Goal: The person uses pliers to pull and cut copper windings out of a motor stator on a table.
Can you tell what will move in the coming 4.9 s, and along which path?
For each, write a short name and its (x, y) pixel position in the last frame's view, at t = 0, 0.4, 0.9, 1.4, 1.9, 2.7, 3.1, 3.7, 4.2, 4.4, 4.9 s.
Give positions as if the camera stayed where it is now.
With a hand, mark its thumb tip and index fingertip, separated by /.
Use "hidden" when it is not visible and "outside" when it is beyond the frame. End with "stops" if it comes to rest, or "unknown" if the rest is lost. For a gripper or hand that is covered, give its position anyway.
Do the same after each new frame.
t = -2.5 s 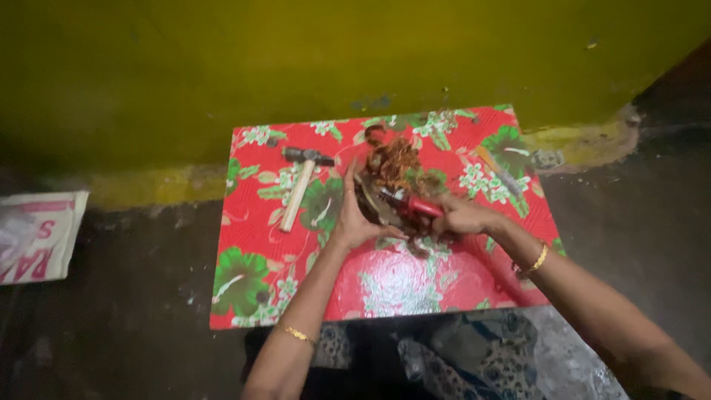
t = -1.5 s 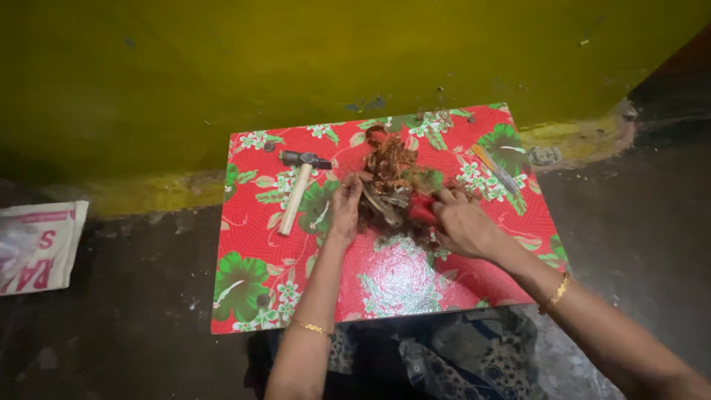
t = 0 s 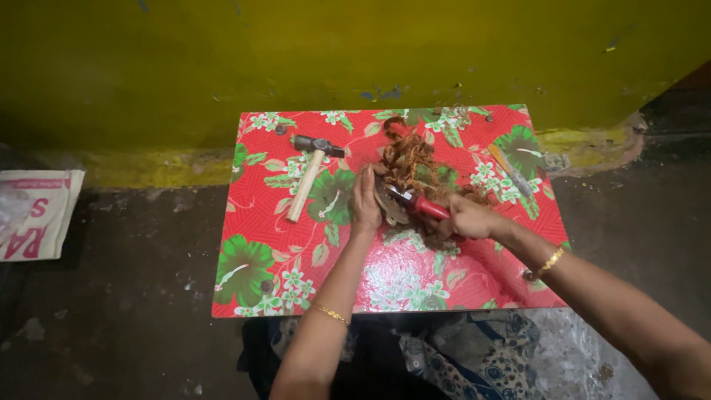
right hand: (437, 239)/(438, 231) (451, 229)/(441, 225) (431, 238)/(431, 215) (432, 231)/(428, 204) (435, 230)/(443, 205) (427, 217)/(416, 200) (452, 238)/(429, 232) (442, 238)/(437, 213) (434, 245)/(437, 225) (439, 245)/(437, 222) (440, 240)/(440, 214)

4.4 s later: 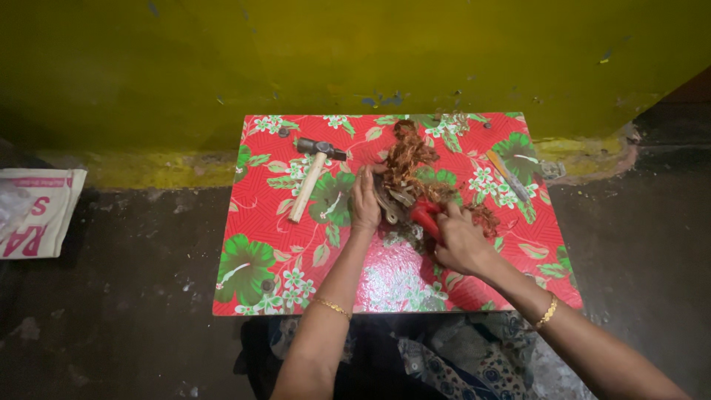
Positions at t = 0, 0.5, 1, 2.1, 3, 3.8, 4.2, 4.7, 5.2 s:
red-handled pliers: (425, 214) (419, 210) (419, 207) (457, 181) (448, 200) (469, 186) stops
motor stator with copper windings: (396, 200) (395, 199) (390, 198) (396, 193) (384, 193) (397, 185) (407, 184) (412, 190) (416, 193)
left hand: (364, 170)/(381, 170) (367, 171)/(383, 171) (364, 172)/(380, 171) (367, 178)/(371, 171) (401, 213)/(363, 176) (394, 207)/(380, 174) (400, 196)/(394, 171) (416, 180)/(402, 171) (419, 182)/(411, 172)
right hand: (439, 246)/(438, 224) (441, 242)/(441, 216) (444, 236)/(433, 227) (467, 207)/(454, 204) (454, 214)/(439, 191) (421, 194)/(420, 187) (433, 191)/(428, 183) (430, 202)/(434, 188) (413, 216)/(427, 210)

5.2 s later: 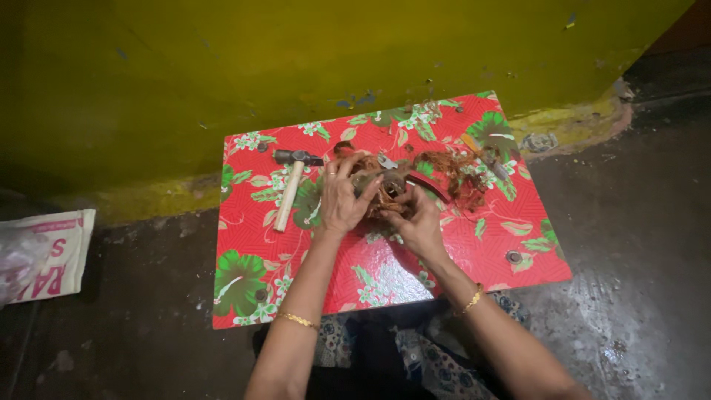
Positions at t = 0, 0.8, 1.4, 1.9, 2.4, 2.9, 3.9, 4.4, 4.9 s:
red-handled pliers: (417, 179) (417, 179) (417, 179) (417, 179) (417, 179) (417, 179) (417, 179) (392, 184) (406, 180)
motor stator with copper windings: (383, 190) (385, 190) (383, 193) (383, 196) (386, 196) (390, 190) (377, 196) (372, 196) (374, 201)
left hand: (381, 180)/(376, 170) (379, 179)/(374, 174) (372, 172)/(375, 170) (376, 179)/(377, 176) (376, 175)/(375, 172) (389, 169)/(367, 145) (356, 180)/(354, 180) (364, 191)/(346, 173) (364, 191)/(352, 167)
right hand: (386, 213)/(399, 205) (385, 214)/(400, 210) (395, 190)/(393, 196) (400, 201)/(404, 192) (403, 203)/(410, 202) (405, 196)/(410, 209) (391, 216)/(394, 221) (423, 185)/(430, 177) (420, 196)/(415, 183)

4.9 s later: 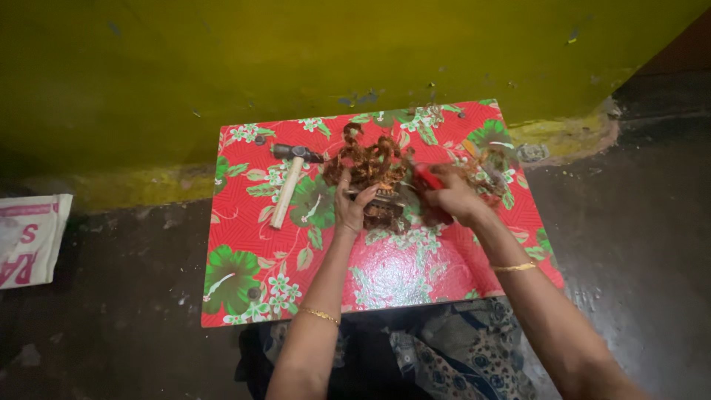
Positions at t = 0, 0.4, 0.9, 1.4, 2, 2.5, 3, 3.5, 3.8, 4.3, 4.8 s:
red-handled pliers: (427, 181) (427, 198) (423, 183) (423, 181) (417, 176) (416, 182) (406, 201) (403, 201) (404, 160) (419, 148) (417, 138)
left hand: (372, 189)/(359, 164) (360, 185)/(351, 175) (362, 183)/(355, 169) (361, 182)/(355, 169) (363, 184)/(352, 171) (367, 185)/(356, 172) (359, 184)/(349, 169) (356, 182)/(349, 167) (354, 186)/(353, 171) (367, 181)/(372, 173) (369, 176)/(371, 169)
right hand: (427, 198)/(422, 184) (449, 227)/(429, 210) (441, 226)/(422, 208) (455, 215)/(439, 189) (450, 203)/(427, 178) (449, 205)/(439, 178) (434, 238)/(433, 205) (420, 248)/(407, 220) (434, 195)/(426, 182) (433, 164)/(438, 167) (434, 141)/(439, 138)

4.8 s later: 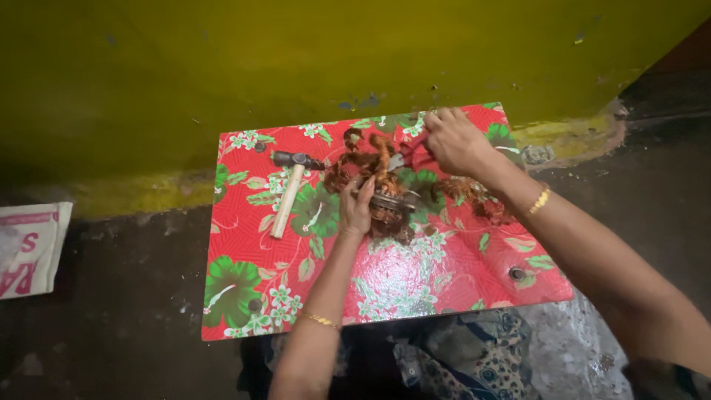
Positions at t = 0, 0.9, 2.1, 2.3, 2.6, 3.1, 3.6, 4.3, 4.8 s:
red-handled pliers: (417, 152) (430, 202) (422, 208) (429, 215) (424, 221) (427, 224) (453, 199) (413, 245) (413, 238)
motor stator with copper windings: (389, 203) (388, 211) (388, 214) (390, 212) (383, 209) (390, 207) (386, 194) (388, 189) (383, 187)
left hand: (371, 185)/(373, 177) (368, 189)/(362, 179) (368, 194)/(355, 180) (368, 195)/(358, 181) (360, 189)/(354, 178) (370, 181)/(370, 188) (366, 169)/(360, 181) (366, 172)/(361, 182) (363, 178)/(343, 174)
right hand: (435, 148)/(440, 145) (454, 223)/(439, 206) (445, 216)/(448, 207) (455, 233)/(450, 230) (439, 249)/(431, 244) (441, 256)/(429, 243) (457, 227)/(453, 210) (426, 260)/(406, 244) (417, 257)/(412, 246)

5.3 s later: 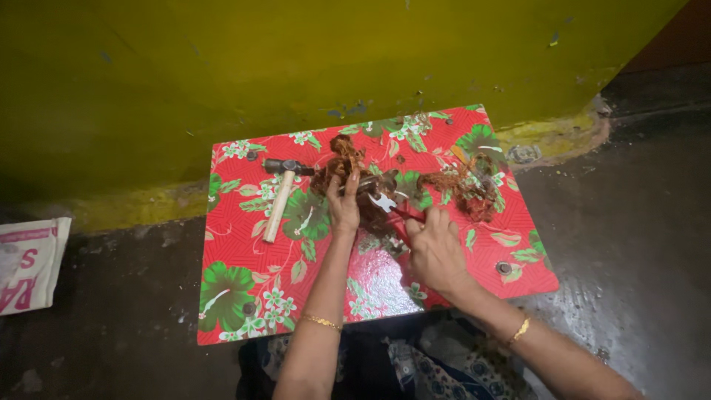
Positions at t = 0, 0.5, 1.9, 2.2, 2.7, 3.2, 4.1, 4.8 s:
red-handled pliers: (407, 221) (405, 221) (415, 207) (412, 196) (398, 217) (434, 224) (427, 222) (423, 217)
motor stator with copper windings: (373, 190) (376, 191) (375, 186) (378, 181) (377, 197) (374, 206) (386, 211) (385, 208)
left hand: (353, 179)/(335, 178) (355, 186)/(341, 170) (358, 166)/(345, 169) (360, 167)/(365, 163) (366, 186)/(353, 176) (387, 225)/(343, 172) (384, 230)/(356, 171) (381, 228)/(360, 177)
right hand: (415, 244)/(413, 230) (430, 251)/(426, 227) (429, 243)/(415, 205) (424, 228)/(418, 197) (421, 258)/(426, 239) (452, 239)/(446, 218) (450, 247)/(437, 221) (440, 245)/(429, 219)

